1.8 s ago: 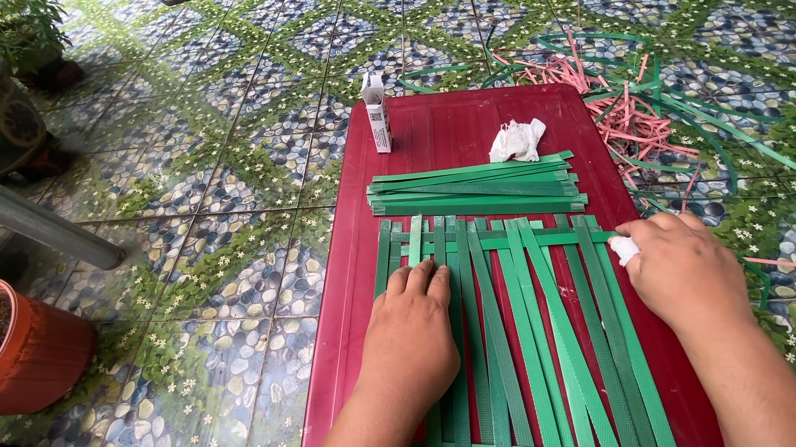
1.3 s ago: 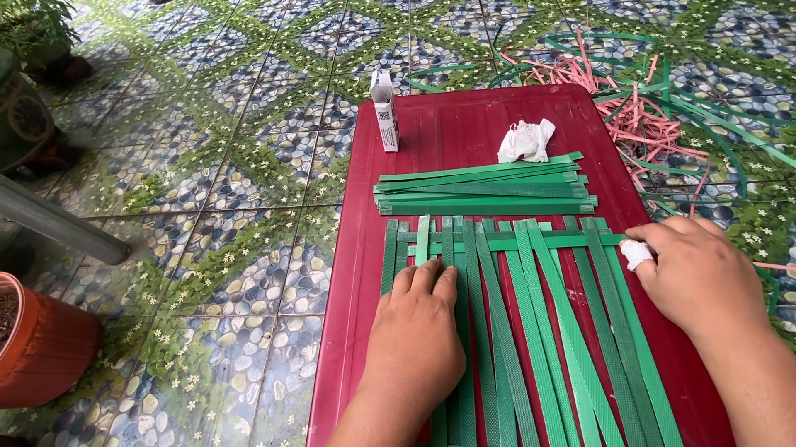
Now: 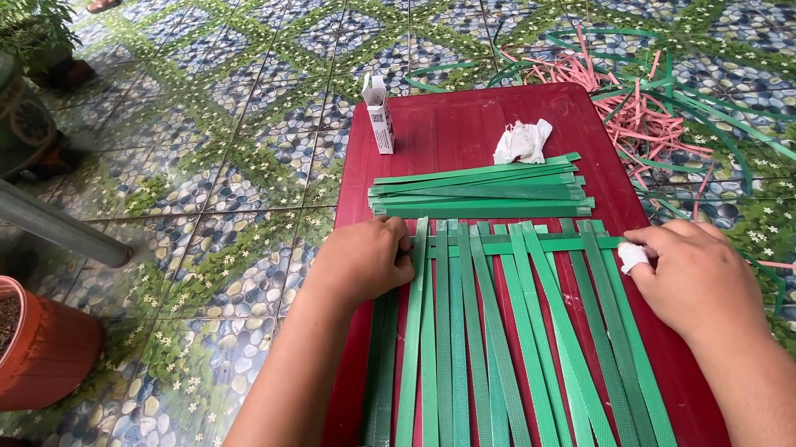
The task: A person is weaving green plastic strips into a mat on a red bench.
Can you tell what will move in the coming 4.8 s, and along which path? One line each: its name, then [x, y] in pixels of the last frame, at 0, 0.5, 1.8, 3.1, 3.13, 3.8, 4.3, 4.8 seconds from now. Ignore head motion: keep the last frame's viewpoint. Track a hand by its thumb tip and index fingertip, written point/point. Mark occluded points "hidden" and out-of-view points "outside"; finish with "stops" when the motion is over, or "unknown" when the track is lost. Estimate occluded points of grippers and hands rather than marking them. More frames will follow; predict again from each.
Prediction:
green plastic strip: [516, 247] [512, 248] [505, 248] stops
left hand: [398, 262]/[396, 249] [377, 252]/[390, 238] [393, 258]/[374, 231] [389, 253]/[396, 244] [389, 253]/[395, 244] [472, 304]/[444, 248] [458, 305]/[440, 252] [413, 304]/[416, 252]
right hand: [640, 262]/[628, 237] [640, 261]/[628, 237] [623, 261]/[615, 245] [630, 266]/[603, 242] [629, 265]/[603, 242] [552, 289]/[544, 244] [550, 314]/[527, 252] [552, 310]/[529, 252]

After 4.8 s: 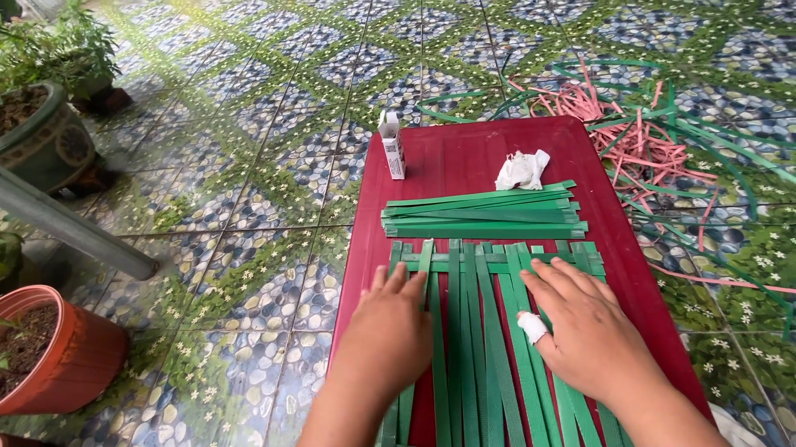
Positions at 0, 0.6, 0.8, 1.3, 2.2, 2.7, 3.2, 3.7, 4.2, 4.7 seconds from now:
left hand: [417, 317]/[422, 270] [418, 324]/[434, 290] [421, 331]/[428, 293] [417, 335]/[425, 292] [417, 331]/[426, 290] [443, 347]/[436, 295] [432, 341]/[432, 293] [431, 337]/[431, 289] [460, 349]/[454, 298] [476, 357]/[466, 300]
right hand: [546, 327]/[525, 272] [530, 321]/[524, 277] stops

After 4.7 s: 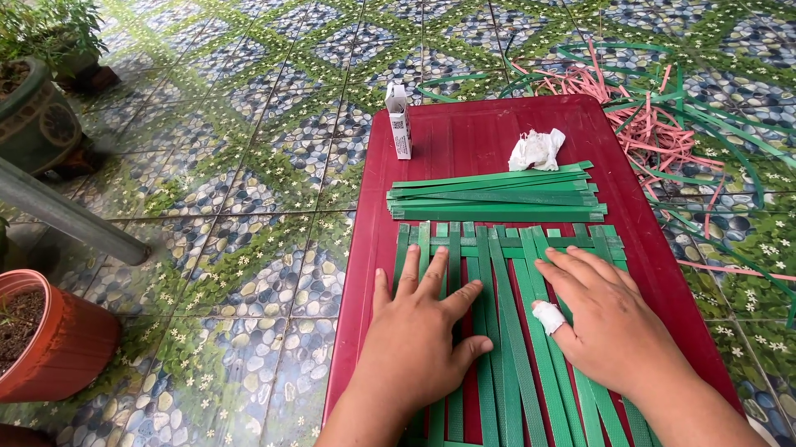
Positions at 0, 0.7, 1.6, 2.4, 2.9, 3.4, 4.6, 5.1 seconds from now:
green plastic strip: hidden hidden [489, 182] [709, 162] [691, 222] [752, 237] [766, 272] [722, 273]
left hand: [491, 342]/[479, 282] [484, 348]/[474, 286] [374, 247]/[380, 228] [532, 332]/[524, 280] [637, 418]/[595, 322] [642, 426]/[600, 326] [645, 418]/[606, 322] [645, 417]/[604, 322]
right hand: [545, 307]/[539, 262] [546, 307]/[539, 260] [583, 209]/[581, 193] outside outside outside outside outside

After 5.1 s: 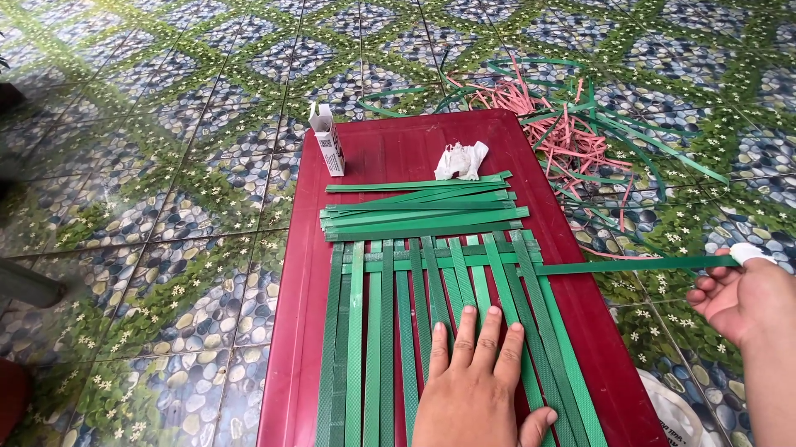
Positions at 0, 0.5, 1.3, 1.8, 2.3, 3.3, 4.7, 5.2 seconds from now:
green plastic strip: [627, 264] [611, 265] [605, 262] [576, 266] [571, 267] [569, 263] [544, 265] [547, 265]
left hand: [562, 408]/[520, 323] [561, 410]/[532, 330] [572, 420]/[540, 336] [572, 419]/[539, 336] [570, 417]/[536, 334] [568, 417]/[537, 333] [564, 397]/[498, 311] [557, 393]/[496, 313]
right hand: [732, 264]/[722, 255] [727, 273]/[711, 267] [719, 262]/[700, 253] [683, 261]/[668, 257] [677, 267]/[670, 264] [671, 247]/[659, 247] [644, 250]/[634, 246] [645, 249]/[635, 245]

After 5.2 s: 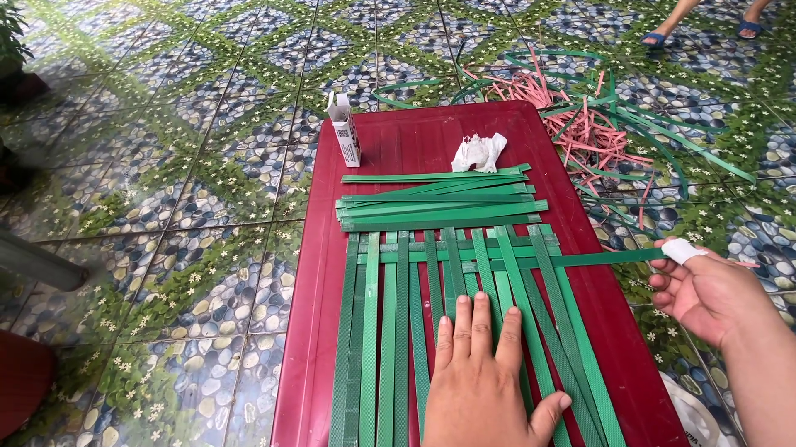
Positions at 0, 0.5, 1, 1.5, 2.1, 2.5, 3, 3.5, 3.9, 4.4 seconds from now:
green plastic strip: [563, 261] [562, 260] [551, 261] [547, 261] [539, 260] [537, 264] [534, 260] [533, 261] [524, 261] [523, 261]
left hand: [573, 391]/[513, 307] [573, 391]/[514, 310] [571, 391]/[514, 309] [575, 393]/[516, 310] [570, 391]/[517, 312] [571, 392]/[519, 313] [569, 390]/[518, 313] [568, 390]/[520, 313] [565, 379]/[508, 304] [526, 362]/[462, 296]
right hand: [669, 247]/[657, 242] [667, 246]/[658, 241] [655, 249]/[652, 250] [649, 252]/[650, 253] [653, 270]/[646, 256] [647, 273]/[640, 256] [644, 262]/[643, 248] [644, 258]/[641, 244] [628, 257]/[623, 244] [625, 255]/[622, 244]

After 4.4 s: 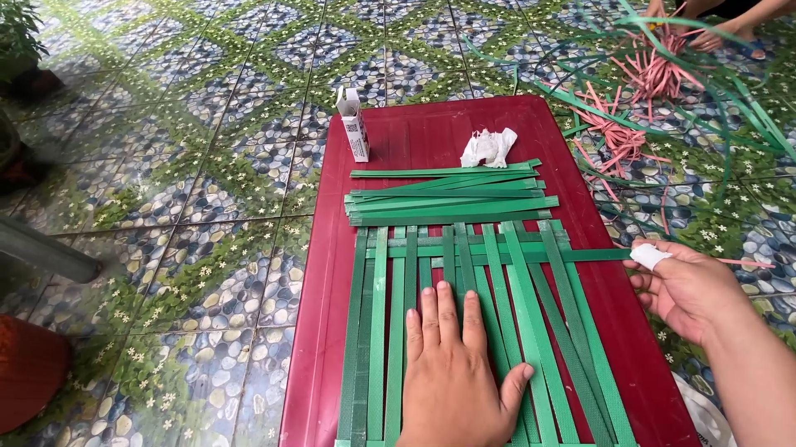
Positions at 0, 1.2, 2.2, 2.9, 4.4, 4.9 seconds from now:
green plastic strip: [532, 257] [521, 257] [510, 255] [513, 255] [497, 256] [486, 255]
left hand: [534, 358]/[471, 291] [533, 357]/[474, 291] [512, 345]/[453, 286] [500, 334]/[444, 279] [450, 315]/[394, 272] [452, 314]/[395, 272]
right hand: [637, 252]/[634, 240] [624, 253]/[621, 240] [616, 250]/[613, 232] [620, 256]/[614, 237] [602, 248]/[603, 239] [590, 249]/[591, 243]

